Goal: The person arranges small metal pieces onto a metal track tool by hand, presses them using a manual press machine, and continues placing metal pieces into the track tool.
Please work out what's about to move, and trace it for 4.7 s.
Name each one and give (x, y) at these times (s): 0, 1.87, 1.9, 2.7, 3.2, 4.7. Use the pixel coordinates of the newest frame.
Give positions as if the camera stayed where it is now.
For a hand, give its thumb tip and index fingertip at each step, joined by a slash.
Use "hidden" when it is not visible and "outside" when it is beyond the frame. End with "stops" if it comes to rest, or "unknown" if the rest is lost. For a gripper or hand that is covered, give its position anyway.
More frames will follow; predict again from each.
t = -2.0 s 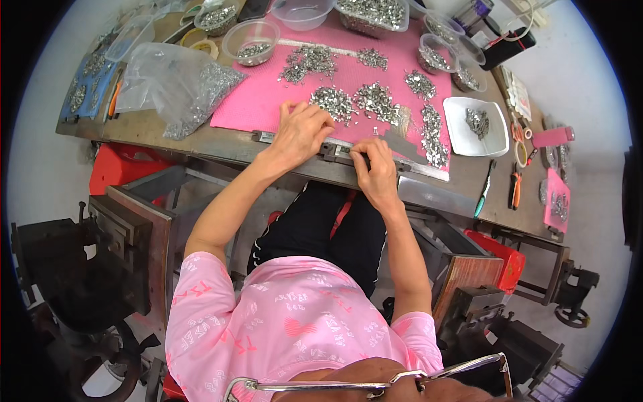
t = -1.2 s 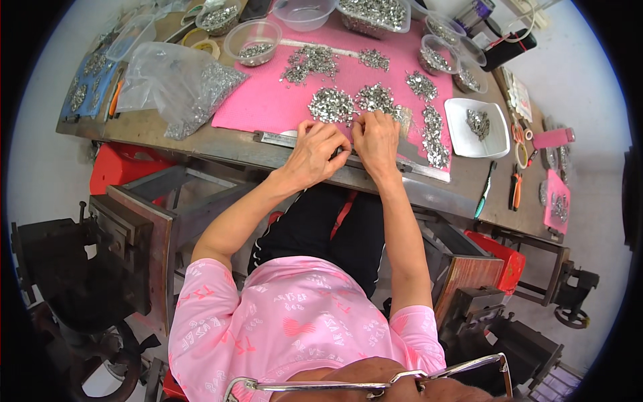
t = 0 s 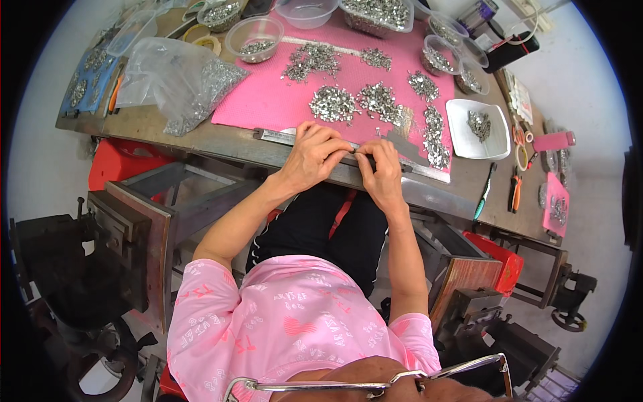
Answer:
left hand: (342, 153)/(347, 147) (344, 119)/(345, 115) (345, 119)/(346, 116) (338, 120)/(338, 116) (335, 122)/(336, 117) (359, 156)/(358, 151)
right hand: (359, 155)/(363, 152) (360, 126)/(363, 125) (360, 127)/(364, 125) (363, 143)/(364, 140) (364, 129)/(362, 123) (371, 158)/(372, 154)

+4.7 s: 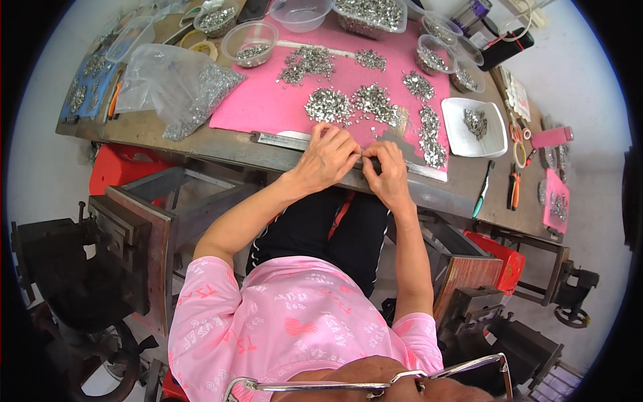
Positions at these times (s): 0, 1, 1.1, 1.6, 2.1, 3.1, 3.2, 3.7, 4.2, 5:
left hand: (355, 157)/(354, 152) (335, 121)/(333, 118) (337, 122)/(334, 119) (337, 122)/(336, 119) (361, 158)/(359, 152) (360, 157)/(359, 149) (360, 155)/(358, 149) (363, 145)/(371, 140) (343, 145)/(349, 129) (332, 173)/(332, 157)
right hand: (367, 159)/(368, 155) (360, 132)/(362, 129) (367, 138)/(369, 135) (372, 140)/(373, 138) (375, 160)/(377, 156) (374, 162)/(376, 157) (374, 162)/(376, 158) (395, 156)/(397, 152) (397, 158)/(399, 154) (380, 181)/(394, 173)

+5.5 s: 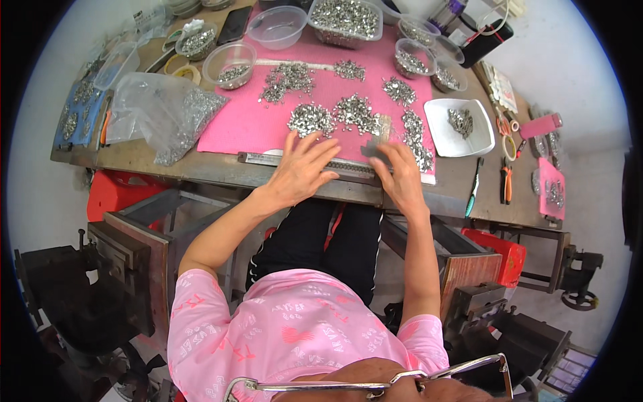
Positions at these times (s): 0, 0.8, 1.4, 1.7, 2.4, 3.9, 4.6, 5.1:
left hand: (332, 176)/(335, 151) (343, 164)/(343, 138) (326, 147)/(324, 142) (326, 144)/(324, 140) (326, 143)/(325, 140) (340, 168)/(337, 160) (356, 146)/(368, 116) (338, 147)/(342, 141)
right hand: (371, 162)/(380, 148) (357, 165)/(353, 148) (361, 152)/(361, 147) (354, 151)/(357, 147) (353, 152)/(354, 149) (361, 158)/(364, 157) (367, 149)/(364, 139) (372, 155)/(370, 150)

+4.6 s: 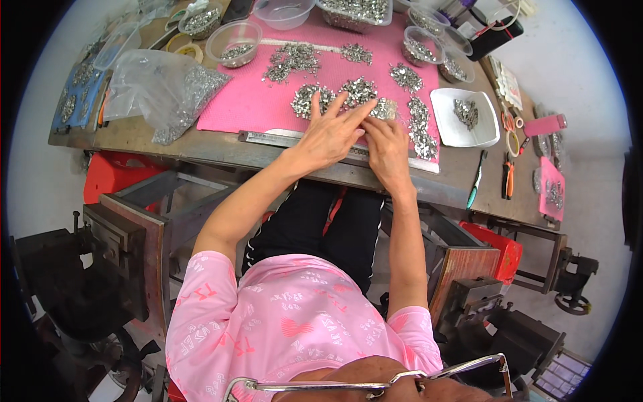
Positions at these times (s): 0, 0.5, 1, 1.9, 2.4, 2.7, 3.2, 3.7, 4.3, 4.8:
left hand: (359, 130)/(373, 100) (341, 131)/(345, 125) (350, 131)/(350, 126) (358, 155)/(356, 148) (357, 132)/(357, 128) (361, 132)/(357, 127) (355, 124)/(352, 122) (355, 126)/(355, 122) (338, 148)/(337, 144) (349, 125)/(354, 105)
right hand: (371, 134)/(368, 124) (375, 140)/(374, 135) (367, 141)/(369, 137) (371, 154)/(374, 150) (367, 135)/(369, 132) (374, 155)/(376, 151) (366, 128)/(370, 126) (377, 156)/(379, 153) (377, 157)/(378, 154) (362, 131)/(364, 113)

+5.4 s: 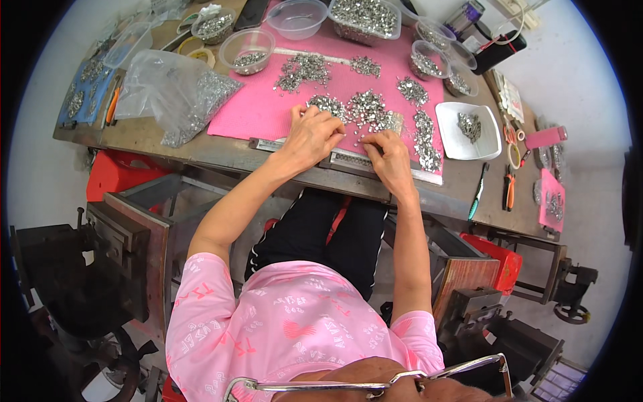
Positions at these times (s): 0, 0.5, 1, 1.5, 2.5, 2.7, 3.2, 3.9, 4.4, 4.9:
hinged metal track tool: (330, 158) (330, 158) (330, 158) (330, 158) (330, 158) (330, 158) (330, 158) (329, 160) (352, 174) (353, 172)
left hand: (340, 137)/(339, 133) (347, 143)/(347, 137) (350, 146)/(350, 140) (346, 142)/(343, 138) (334, 158)/(335, 153) (334, 157)/(334, 151) (344, 156)/(340, 147) (291, 157)/(282, 137) (344, 185)/(351, 162) (358, 181)/(365, 169)
right hand: (368, 145)/(366, 139) (362, 140)/(362, 138) (362, 142)/(362, 139) (362, 148)/(364, 146) (362, 159)/(363, 154) (347, 158)/(350, 152) (374, 158)/(376, 153) (399, 166)/(400, 163) (402, 172)/(411, 162) (393, 192)/(393, 185)

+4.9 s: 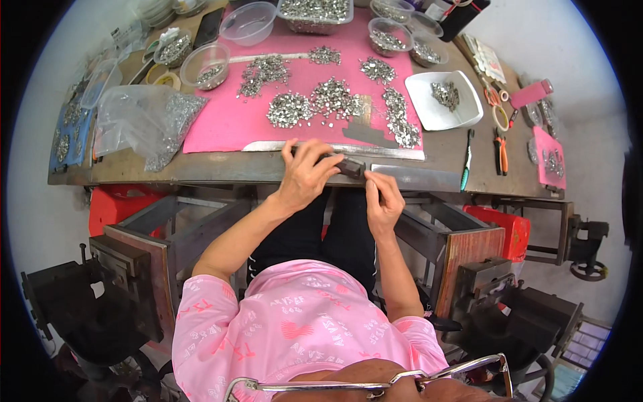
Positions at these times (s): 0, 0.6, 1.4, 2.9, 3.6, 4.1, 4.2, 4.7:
left hand: (336, 171)/(340, 158) (334, 169)/(333, 161) (335, 168)/(337, 162) (322, 58)/(318, 57) (331, 133)/(328, 131) stops
right hand: (373, 176)/(371, 169) (344, 144)/(346, 140) (341, 132)/(341, 129) (357, 155)/(358, 151) (355, 164)/(354, 157) (335, 68)/(340, 67) stops

